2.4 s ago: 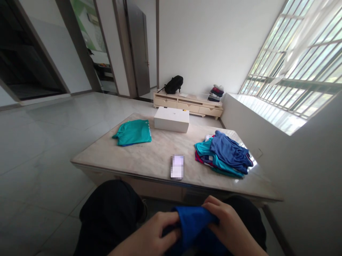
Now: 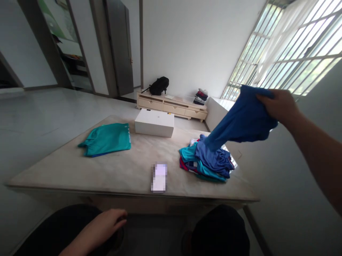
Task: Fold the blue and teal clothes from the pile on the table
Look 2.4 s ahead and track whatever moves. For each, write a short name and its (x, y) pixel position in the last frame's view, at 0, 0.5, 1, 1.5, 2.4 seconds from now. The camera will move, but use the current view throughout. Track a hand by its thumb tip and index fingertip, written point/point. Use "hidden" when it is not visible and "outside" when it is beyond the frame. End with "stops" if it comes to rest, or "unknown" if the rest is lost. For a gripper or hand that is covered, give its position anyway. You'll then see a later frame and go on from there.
shiny royal blue shorts: (246, 119) (214, 153) (211, 152) (216, 156) (216, 156)
right hand: (255, 98)/(254, 102) (206, 161)/(202, 156) (208, 142)/(211, 138) (204, 152)/(207, 149) (203, 152)/(207, 149)

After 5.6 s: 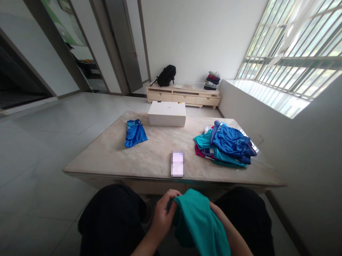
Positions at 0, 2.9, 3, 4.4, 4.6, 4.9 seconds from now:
teal shorts: (199, 222) (186, 222) (186, 223) (196, 217) (198, 219) (191, 216)
left hand: (177, 199)/(180, 201) (173, 203)/(174, 201) (173, 202)/(174, 201) (187, 223)/(187, 207) (170, 225)/(182, 206) (152, 223)/(168, 210)
right hand: (200, 201)/(191, 203) (203, 225)/(200, 210) (201, 235)/(198, 216) unknown

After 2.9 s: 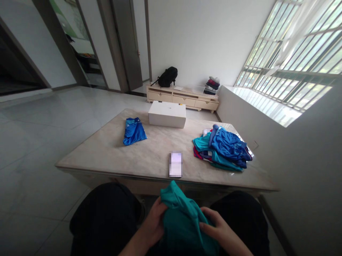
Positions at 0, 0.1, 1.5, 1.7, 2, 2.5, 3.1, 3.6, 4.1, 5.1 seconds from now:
teal shorts: (184, 222) (183, 223) (195, 217) (196, 219) (190, 215) (188, 224) (199, 215) (191, 219) (191, 223) (187, 223)
left hand: (173, 202)/(173, 200) (172, 201)/(173, 200) (185, 223)/(187, 206) (168, 224)/(182, 205) (151, 220)/(167, 209) (151, 215)/(161, 208) (159, 209)/(164, 210) (166, 213)/(169, 210) (152, 216)/(163, 210) (148, 209)/(148, 216)
right hand: (201, 226)/(197, 211) (198, 235)/(195, 217) unknown

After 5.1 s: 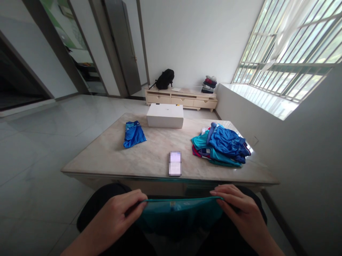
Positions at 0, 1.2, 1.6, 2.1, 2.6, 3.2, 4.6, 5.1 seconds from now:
teal shorts: (182, 215) (185, 208) (179, 211) (180, 212) (185, 206) (182, 209) (182, 218) (181, 211)
left hand: (145, 204)/(146, 211) (157, 192)/(155, 197) (172, 195)/(170, 200) (156, 194)/(151, 197) (163, 204)/(159, 209) (158, 198)/(155, 203) (188, 209)/(182, 202) (183, 212)/(181, 212)
right hand: (219, 200)/(211, 197) (218, 196)/(217, 203) (195, 203)/(193, 210) (213, 197)/(213, 198) (219, 194)/(211, 192) (216, 190)/(209, 190) (185, 207)/(183, 209) (193, 203)/(184, 210)

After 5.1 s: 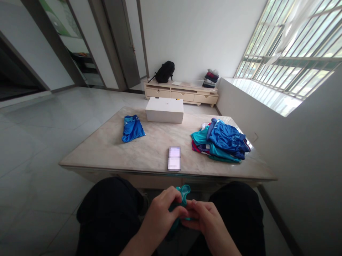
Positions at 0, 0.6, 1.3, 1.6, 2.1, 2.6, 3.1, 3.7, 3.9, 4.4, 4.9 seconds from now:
teal shorts: (179, 206) (178, 206) (181, 221) (181, 215) (178, 216) (176, 221) (177, 223) (179, 218) (178, 223) (180, 225) (176, 227)
left hand: (182, 207)/(179, 207) (178, 203)/(181, 199) (175, 213)/(178, 211) (169, 200)/(173, 196) (174, 200)/(177, 200) (178, 211)/(184, 208) (179, 215)/(185, 215) (165, 210)/(175, 204) (164, 216)/(175, 209) (176, 226)/(186, 221) (172, 224)/(180, 220)
right hand: (192, 198)/(182, 205) (187, 208)/(179, 202) (185, 213)/(182, 213) (194, 208)/(188, 211) (196, 214)/(188, 203) (181, 233)/(180, 229) (179, 230)/(181, 229) (195, 240)/(189, 240) (195, 245)/(194, 250) (189, 253)/(186, 243) (182, 247)/(181, 240)

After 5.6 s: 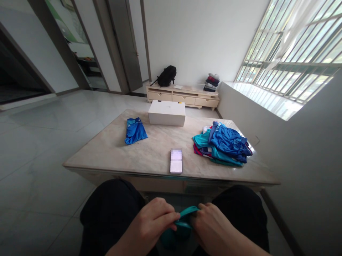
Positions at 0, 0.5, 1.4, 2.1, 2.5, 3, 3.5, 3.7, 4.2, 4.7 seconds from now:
teal shorts: (181, 225) (177, 218) (191, 219) (188, 218) (189, 215) (196, 220) (195, 222) (196, 221) (197, 229) (197, 227)
left hand: (174, 224)/(181, 219) (164, 207)/(170, 202) (170, 212)/(176, 202) (167, 214)/(174, 205) (173, 209)/(176, 210) (171, 222)/(176, 207) (172, 207)/(174, 212) (167, 201)/(172, 203) (167, 224)/(168, 219) (168, 215)/(165, 222)
right hand: (197, 229)/(196, 231) (194, 223)/(192, 222) (213, 217)/(205, 216) (212, 211)/(209, 219) (212, 208)/(198, 195) (227, 205)/(215, 205) (227, 208)/(220, 210) (228, 210)/(221, 212) (238, 214)/(228, 211) (235, 220)/(227, 218)

